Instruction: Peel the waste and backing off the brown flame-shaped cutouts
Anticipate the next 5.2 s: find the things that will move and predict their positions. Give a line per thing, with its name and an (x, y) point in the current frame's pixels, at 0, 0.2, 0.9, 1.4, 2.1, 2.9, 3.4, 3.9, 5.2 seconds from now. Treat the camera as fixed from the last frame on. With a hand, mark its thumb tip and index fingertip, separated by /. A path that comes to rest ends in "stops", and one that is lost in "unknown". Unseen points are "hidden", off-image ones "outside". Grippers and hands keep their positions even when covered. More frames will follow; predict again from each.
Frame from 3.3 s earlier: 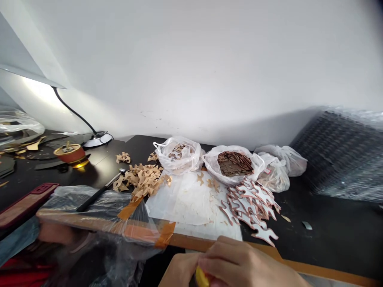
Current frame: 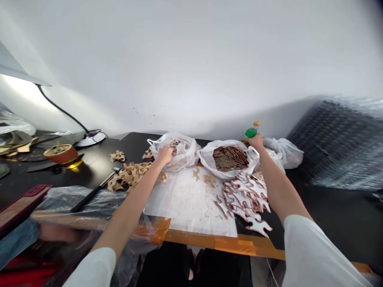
white flame-shaped adhesive cutout: hidden hidden (181, 181) (174, 203) (158, 182) (141, 219) (156, 209) (189, 208) (188, 210)
brown flame-shaped cutout: hidden hidden hidden (219, 167) (190, 207) stops
tan flame-shaped backing paper: hidden hidden hidden hidden (160, 181) (144, 217) (159, 208) hidden (191, 217)
left hand: (178, 151)/(176, 150) (178, 152)/(176, 152) (183, 177)/(184, 178) (177, 195)/(179, 196) (157, 177)/(157, 176) (141, 217)/(139, 210) (153, 210)/(153, 207) (189, 210)/(189, 203) (191, 212)/(193, 204)

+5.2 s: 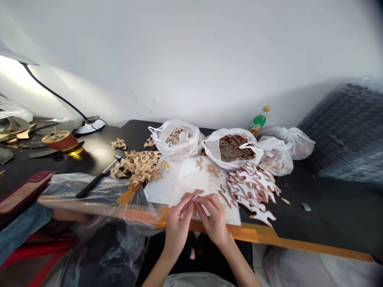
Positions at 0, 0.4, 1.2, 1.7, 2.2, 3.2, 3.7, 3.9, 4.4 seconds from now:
white flame-shaped adhesive cutout: (193, 200) (195, 210) (187, 209) (153, 213) (155, 210) (196, 205) (194, 207) (194, 207) (188, 201)
tan flame-shaped backing paper: (194, 206) (197, 217) (196, 216) (162, 170) (167, 166) stops
left hand: (196, 202)/(197, 194) (196, 204)/(199, 202) (185, 198)/(182, 205) (143, 208)/(144, 215) (146, 207)/(146, 215) (190, 211)/(193, 198) (192, 212)/(193, 198) (190, 211)/(192, 201) (185, 206)/(186, 196)
right hand: (199, 205)/(195, 201) (202, 210)/(196, 209) (206, 225)/(200, 223) (169, 174)/(165, 176) (170, 173)/(172, 179) (203, 201)/(205, 204) (201, 203)/(203, 204) (201, 203)/(201, 204) (198, 199)/(195, 188)

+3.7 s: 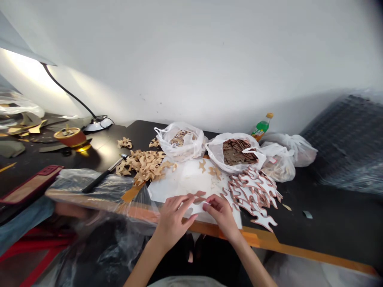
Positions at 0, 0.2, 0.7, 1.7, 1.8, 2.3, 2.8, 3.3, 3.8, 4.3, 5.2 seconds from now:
white flame-shaped adhesive cutout: (197, 207) (196, 207) (190, 202) (195, 199) (196, 199) (197, 199) (196, 199) (196, 199) (196, 200) (196, 201) (197, 205)
brown flame-shaped cutout: (197, 196) (197, 196) (197, 196) (195, 200) (196, 200) (197, 200) (196, 200) (196, 201) (196, 201) (196, 202) (197, 206)
left hand: (194, 212)/(196, 198) (192, 211)/(195, 201) (187, 205)/(189, 196) (192, 204)/(193, 191) (192, 204)/(193, 191) (193, 203)/(194, 191) (193, 202)/(195, 198) (193, 203)/(194, 199) (193, 202)/(194, 198) (193, 203)/(194, 198) (196, 218)/(199, 201)
right hand: (204, 204)/(205, 205) (203, 203)/(203, 205) (200, 200)/(197, 189) (200, 203)/(197, 194) (201, 203)/(198, 195) (201, 204)/(198, 195) (201, 203)/(198, 200) (200, 202)/(198, 199) (201, 202)/(198, 198) (200, 202)/(198, 200) (203, 213)/(195, 198)

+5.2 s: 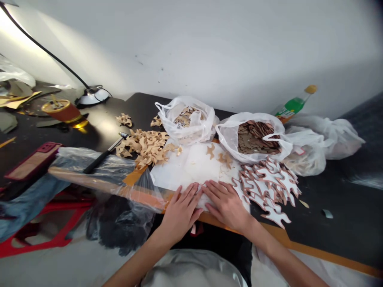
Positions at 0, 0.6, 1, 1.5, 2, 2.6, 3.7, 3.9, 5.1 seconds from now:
white flame-shaped adhesive cutout: (202, 194) (202, 188) (203, 189) (204, 196) (282, 178) hidden hidden hidden hidden
brown flame-shaped cutout: (202, 195) (202, 189) (203, 189) (204, 196) (282, 178) hidden hidden hidden hidden
white flame-shaped adhesive cutout: hidden hidden hidden hidden hidden hidden (161, 110) (180, 138) (195, 183)
brown flame-shaped cutout: hidden hidden hidden hidden hidden hidden (273, 129) (276, 131) (201, 194)
left hand: (201, 208)/(204, 191) (192, 196)/(193, 185) (191, 192)/(195, 185) (198, 192)/(201, 189) (176, 157)/(179, 155) (187, 127)/(184, 124) (165, 108)/(165, 108) (173, 136)/(172, 136) (195, 184)/(198, 178)
right hand: (208, 203)/(200, 188) (212, 196)/(209, 182) (208, 195)/(210, 187) (213, 197)/(210, 195) (297, 176)/(295, 171) (251, 155)/(252, 153) (280, 125)/(278, 123) (282, 129)/(283, 120) (202, 186)/(200, 178)

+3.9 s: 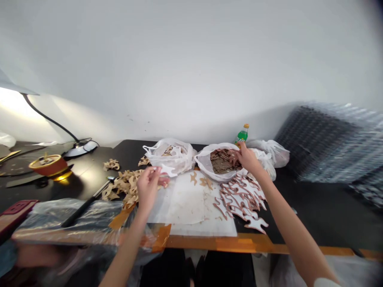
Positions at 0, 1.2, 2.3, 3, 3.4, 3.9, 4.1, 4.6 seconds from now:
white flame-shaped adhesive cutout: (167, 170) (183, 205) (192, 208) (197, 215) (198, 217) (195, 214) stops
brown flame-shaped cutout: (235, 154) (188, 212) hidden hidden hidden hidden hidden hidden
left hand: (161, 169)/(160, 170) (182, 205)/(185, 201) (193, 212)/(196, 205) (194, 213)/(199, 204) (195, 214)/(200, 206) (189, 219)/(198, 209) (187, 219)/(196, 208) (184, 219)/(196, 210)
right hand: (238, 152)/(237, 146) (188, 205)/(186, 199) (196, 207)/(191, 200) (200, 209)/(196, 199) (202, 210)/(198, 203) (199, 209)/(197, 209) (198, 209)/(197, 210) (196, 210)/(196, 213)

